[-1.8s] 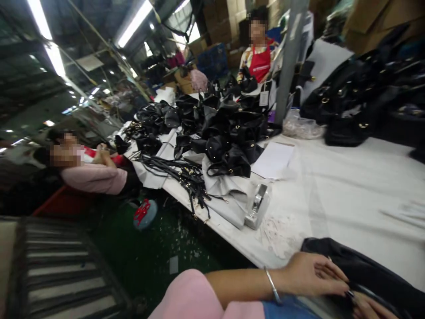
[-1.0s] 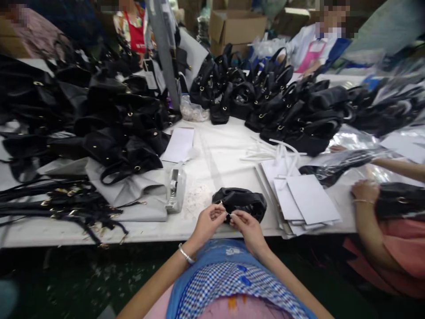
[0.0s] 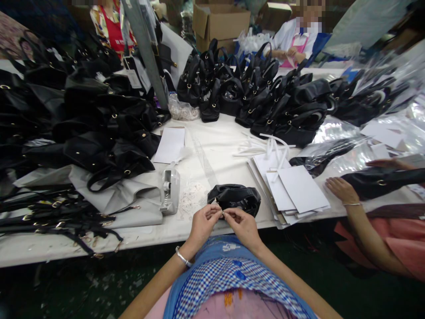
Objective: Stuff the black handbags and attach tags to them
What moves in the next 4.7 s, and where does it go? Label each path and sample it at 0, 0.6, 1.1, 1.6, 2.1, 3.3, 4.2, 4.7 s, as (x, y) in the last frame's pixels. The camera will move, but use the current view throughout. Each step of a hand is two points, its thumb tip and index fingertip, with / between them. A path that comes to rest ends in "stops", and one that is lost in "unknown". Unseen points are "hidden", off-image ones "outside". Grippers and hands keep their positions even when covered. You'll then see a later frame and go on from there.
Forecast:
left hand: (222, 212)/(222, 210) (219, 213)/(216, 202) (228, 210)/(231, 208) (233, 212)/(244, 205) (237, 206)/(238, 205) (238, 211)/(235, 215) (232, 220)/(241, 207) (231, 213)/(234, 212)
right hand: (227, 214)/(223, 212) (231, 214)/(227, 212) (232, 225)/(229, 212) (247, 206)/(241, 202) (253, 220)/(246, 213) (249, 218)/(243, 217) (245, 211)/(243, 210) (237, 217)/(233, 211)

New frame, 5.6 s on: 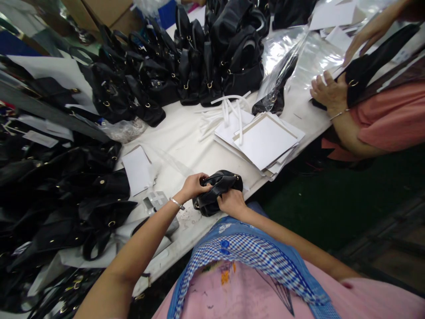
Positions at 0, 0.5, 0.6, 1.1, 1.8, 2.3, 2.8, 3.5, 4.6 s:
left hand: (210, 186)/(210, 179) (215, 198)/(211, 191) (213, 198)/(211, 191) (212, 197)/(209, 191) (214, 199)/(212, 192) (211, 197)/(212, 191) (212, 198)/(212, 192) (213, 201)/(212, 196) (213, 201)/(214, 198)
right hand: (218, 195)/(220, 193) (218, 197)/(219, 198) (218, 197)/(217, 198) (228, 206)/(218, 198) (227, 202)/(216, 198) (223, 200)/(217, 198) (230, 205)/(220, 200) (224, 199)/(218, 198) (225, 199)/(221, 198)

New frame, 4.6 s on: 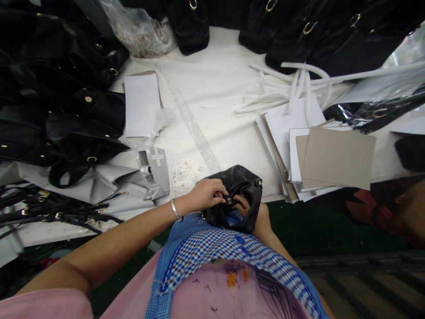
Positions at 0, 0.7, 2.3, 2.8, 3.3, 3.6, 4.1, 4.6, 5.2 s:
black handbag: (236, 197) (235, 198) (232, 167) (227, 166) (227, 166) (227, 166) (239, 169) (256, 180) (240, 171)
white foam strip: hidden hidden hidden hidden (301, 115) (310, 92) (340, 190) (328, 252) (286, 218)
left hand: (224, 200)/(227, 197) (226, 200)/(226, 198) (236, 143)/(239, 143) (163, 162)/(166, 160) (197, 176)/(201, 170) (203, 188)/(206, 180) (250, 181)/(245, 163) (297, 190)/(281, 175) (250, 167)/(253, 168)

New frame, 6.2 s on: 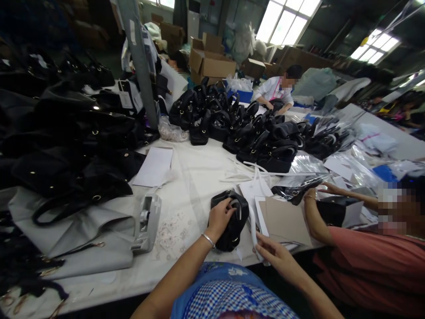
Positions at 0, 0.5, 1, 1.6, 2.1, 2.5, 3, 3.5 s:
white foam strip: (253, 226) (250, 222) (236, 206) (232, 206) (235, 208) hidden hidden hidden
left hand: (235, 209)/(234, 200) (233, 204)/(234, 202) (232, 201)/(233, 197) (230, 218)/(235, 211) (234, 224)/(237, 228) (253, 216)/(249, 209) (247, 210)/(241, 205) (242, 200)/(235, 191)
right hand: (257, 245)/(252, 232) (250, 240)/(247, 235) (242, 216)/(241, 217) (237, 214)/(231, 210) (242, 222)/(237, 208) (243, 217)/(238, 211) (251, 224)/(246, 217) (239, 203)/(240, 193)

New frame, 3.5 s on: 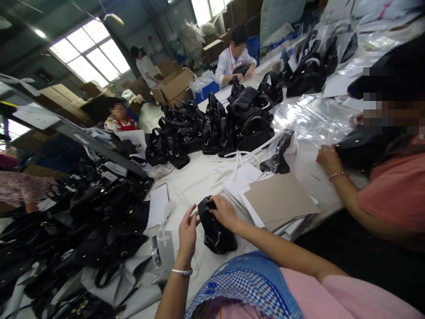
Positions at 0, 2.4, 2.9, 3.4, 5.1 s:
black handbag: (216, 225) (206, 205) (213, 207) (213, 207) (222, 106)
white foam strip: hidden (207, 188) (200, 204) (202, 200) hidden
left hand: (199, 213)/(196, 205) (188, 223)/(192, 221) (193, 205)/(192, 200) (196, 198)/(197, 194) (215, 80)/(212, 75)
right hand: (212, 210)/(209, 200) (188, 179)/(192, 188) (198, 204)/(199, 204) (201, 203)/(201, 197) unknown

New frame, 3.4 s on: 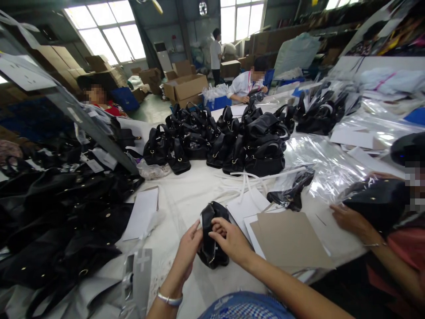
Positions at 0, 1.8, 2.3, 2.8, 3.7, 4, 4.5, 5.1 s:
black handbag: (214, 235) (246, 125) (261, 151) (254, 171) (249, 184) (247, 168) (253, 131) (246, 134)
black handbag: (197, 147) (197, 147) (195, 147) (196, 151) hidden hidden (189, 239) (204, 239)
white foam strip: (201, 222) hidden (272, 165) (272, 168) (272, 173) (262, 137) hidden hidden
left hand: (205, 227)/(203, 219) (250, 98)/(247, 93) (209, 134)/(211, 127) (199, 145)/(197, 141) unknown

